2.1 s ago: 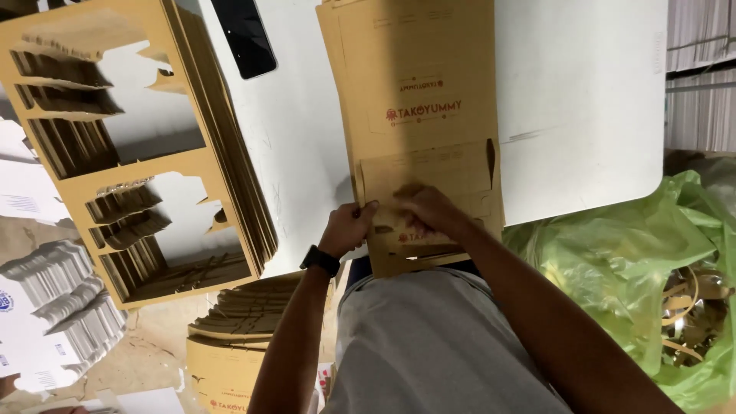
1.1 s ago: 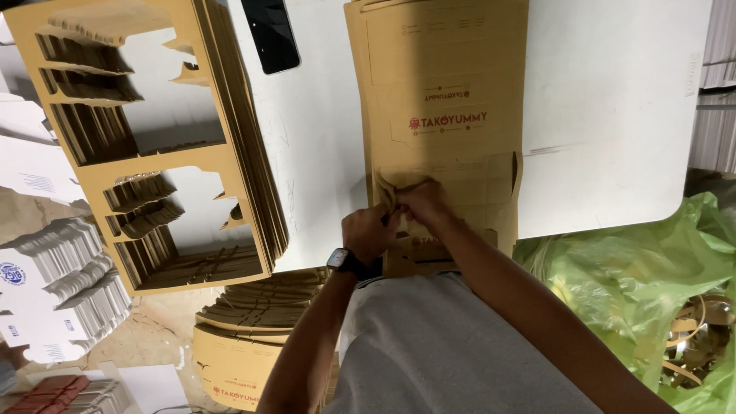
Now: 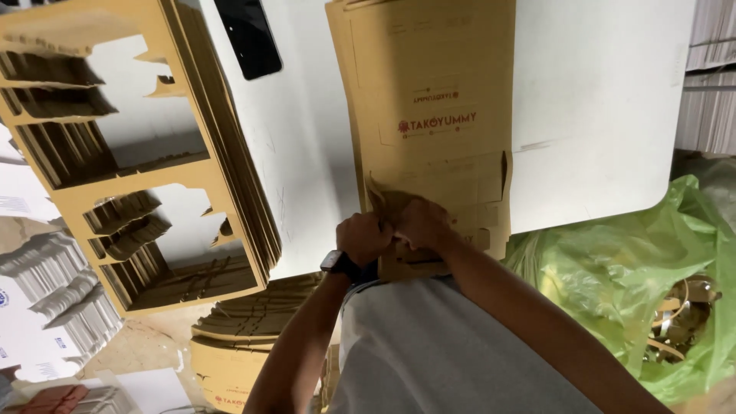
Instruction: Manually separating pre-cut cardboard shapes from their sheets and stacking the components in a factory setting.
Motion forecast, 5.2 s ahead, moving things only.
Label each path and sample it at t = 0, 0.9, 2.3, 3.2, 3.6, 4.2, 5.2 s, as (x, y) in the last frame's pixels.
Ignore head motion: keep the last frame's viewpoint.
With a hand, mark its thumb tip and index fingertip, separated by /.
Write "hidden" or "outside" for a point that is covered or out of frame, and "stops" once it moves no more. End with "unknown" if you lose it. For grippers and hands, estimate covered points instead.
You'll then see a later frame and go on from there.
bundle of brown die-cut cardboard sheets: (435, 132) (428, 135) (428, 136) (434, 129) (433, 128) (436, 134) (432, 151)
bunch of brown Takoyummy box blanks: (439, 212) (434, 212) (436, 212) (440, 209) (441, 202) (439, 205) (426, 224)
left hand: (384, 224)/(376, 237) (382, 219)/(377, 232) (388, 229)/(382, 236) (390, 204)/(386, 212) (405, 216)/(382, 207) (372, 214)/(382, 210) (379, 263)/(359, 229)
right hand: (398, 231)/(402, 240) (398, 220)/(399, 229) (400, 222)/(399, 227) (393, 223)/(403, 232) (410, 228)/(418, 227) (390, 237)/(403, 235) (488, 242)/(481, 239)

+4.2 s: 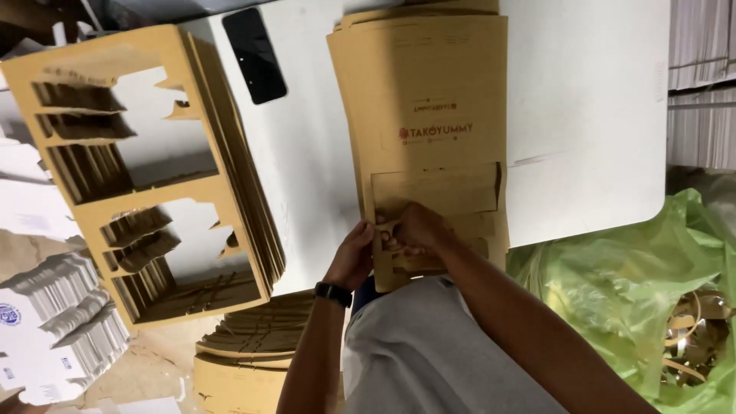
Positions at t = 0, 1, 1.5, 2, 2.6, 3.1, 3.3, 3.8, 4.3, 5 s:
bundle of brown die-cut cardboard sheets: (431, 147) (429, 165) (429, 152) (422, 157) (423, 152) (428, 153) (427, 153) (423, 153) (416, 155) (422, 152)
bunch of brown Takoyummy box blanks: (437, 216) (424, 234) (419, 215) (420, 221) (425, 222) (420, 224) (424, 223) (419, 225) (414, 226) (422, 224)
left hand: (371, 225)/(381, 222) (378, 272)/(359, 239) (473, 214)/(445, 165) (471, 236)/(451, 181) (451, 249)/(472, 194) (452, 248)/(464, 197) (460, 255)/(462, 198) (470, 231)/(449, 180) (462, 238)/(446, 181) (460, 236)/(446, 180)
right hand: (389, 248)/(403, 246) (486, 251)/(480, 250) (461, 250)/(463, 252) (470, 250)/(481, 247) (461, 243)/(451, 248) (460, 245)/(459, 248) (480, 242)/(483, 238) (463, 227)/(475, 244) (463, 227)/(474, 244) (478, 211)/(481, 235)

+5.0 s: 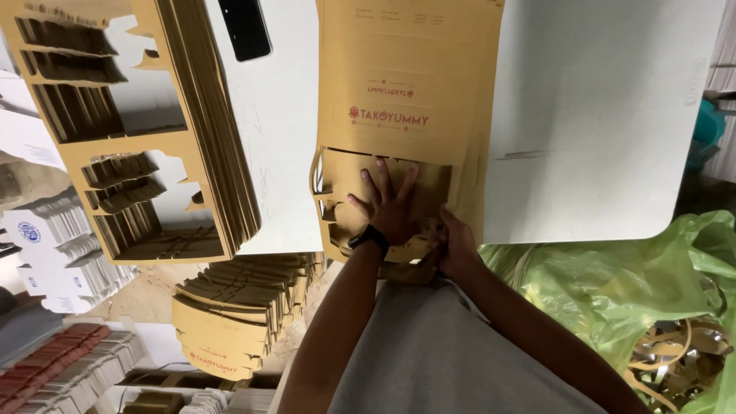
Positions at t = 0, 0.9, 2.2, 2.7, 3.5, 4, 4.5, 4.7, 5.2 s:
bundle of brown die-cut cardboard sheets: (389, 132) (380, 143) hidden hidden (231, 375) (231, 375) (303, 224) (346, 191) (372, 162)
bunch of brown Takoyummy box blanks: (383, 207) (370, 211) hidden hidden (268, 368) outside (200, 359) (195, 350) (195, 350)
left hand: (422, 225)/(413, 165) (372, 273)/(376, 262) (155, 74)/(161, 84) (146, 217)/(176, 194) outside outside (203, 400)/(218, 379) (226, 395)/(255, 393) (276, 353)/(285, 349)
right hand: (442, 202)/(441, 227) (471, 237)/(457, 236) unknown

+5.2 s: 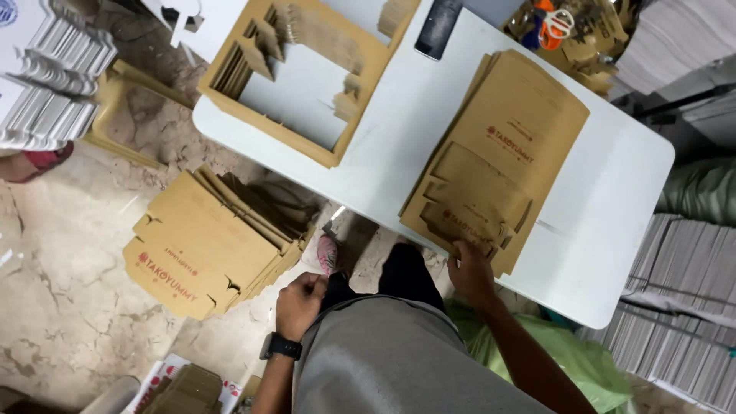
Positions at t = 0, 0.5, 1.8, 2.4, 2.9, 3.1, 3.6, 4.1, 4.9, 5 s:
bundle of brown die-cut cardboard sheets: (504, 161) (512, 156) outside outside outside outside (547, 181) (527, 179) (517, 180) (519, 179)
left hand: (323, 279)/(325, 284) (411, 206)/(395, 211) (559, 278)/(538, 207) (577, 281)/(558, 228) (575, 262)/(554, 226) (549, 266)/(536, 256) (479, 225)/(451, 205) (473, 225)/(441, 211) (430, 260)/(426, 218) (429, 261)/(427, 218)
right hand: (453, 256)/(455, 245) (445, 253)/(445, 238) outside outside outside outside (592, 141)/(590, 137) (527, 244)/(539, 223) (533, 198)/(538, 191) (533, 199)/(538, 192)

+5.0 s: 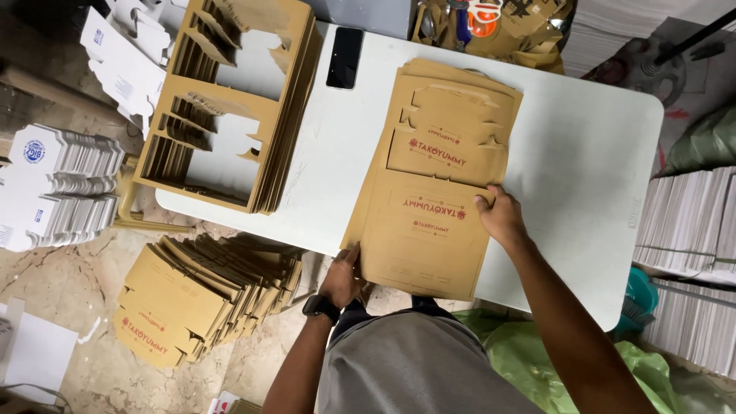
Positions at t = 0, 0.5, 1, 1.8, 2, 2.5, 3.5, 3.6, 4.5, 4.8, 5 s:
left hand: (365, 283)/(359, 241) (362, 285)/(356, 246) (361, 285)/(355, 257) (362, 287)/(345, 267) (394, 303)/(385, 289) (409, 296)/(407, 292) (397, 274)/(385, 276) (395, 274)/(385, 276) (423, 283)/(417, 289) (423, 281)/(416, 286) (415, 287)/(415, 287)
right hand: (478, 197)/(489, 187) (496, 171)/(501, 160) (490, 150)/(491, 144) (489, 154)/(497, 134) (449, 185)/(447, 179) (439, 193)/(443, 184) (403, 280)/(423, 280) (405, 278)/(422, 278) stops

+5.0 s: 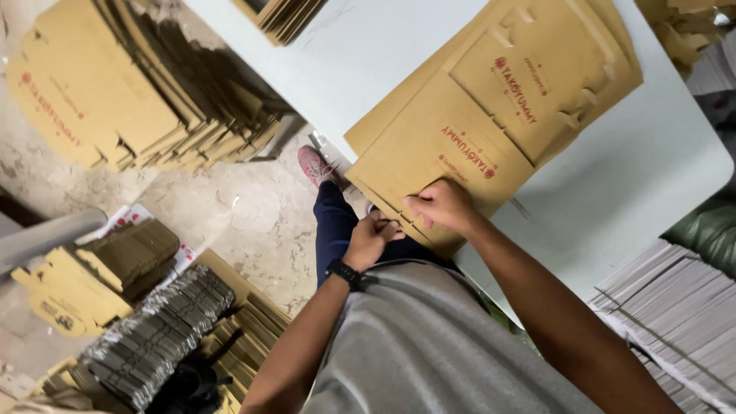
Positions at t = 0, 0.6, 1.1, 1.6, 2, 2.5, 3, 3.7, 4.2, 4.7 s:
bundle of brown die-cut cardboard sheets: (489, 129) (490, 128) (487, 127) (487, 127) (482, 129) (474, 130) (479, 130) (485, 126) (492, 126) (496, 123)
left hand: (403, 220)/(401, 219) (396, 223)/(395, 223) (392, 226)/(390, 228) (389, 227)/(387, 229) (391, 229)/(390, 229) (396, 229)/(396, 232) (400, 221)/(395, 227) (400, 205)/(393, 211) (377, 177)/(365, 186) (372, 173)/(356, 181)
right hand: (405, 205)/(415, 216) (401, 230)/(410, 218) (402, 228)/(412, 217) (403, 224)/(415, 214) (411, 219)/(413, 212) (411, 221)/(410, 215) (410, 221)/(410, 215) (409, 216)/(415, 206) (409, 209)/(423, 199) (383, 179)/(393, 190)

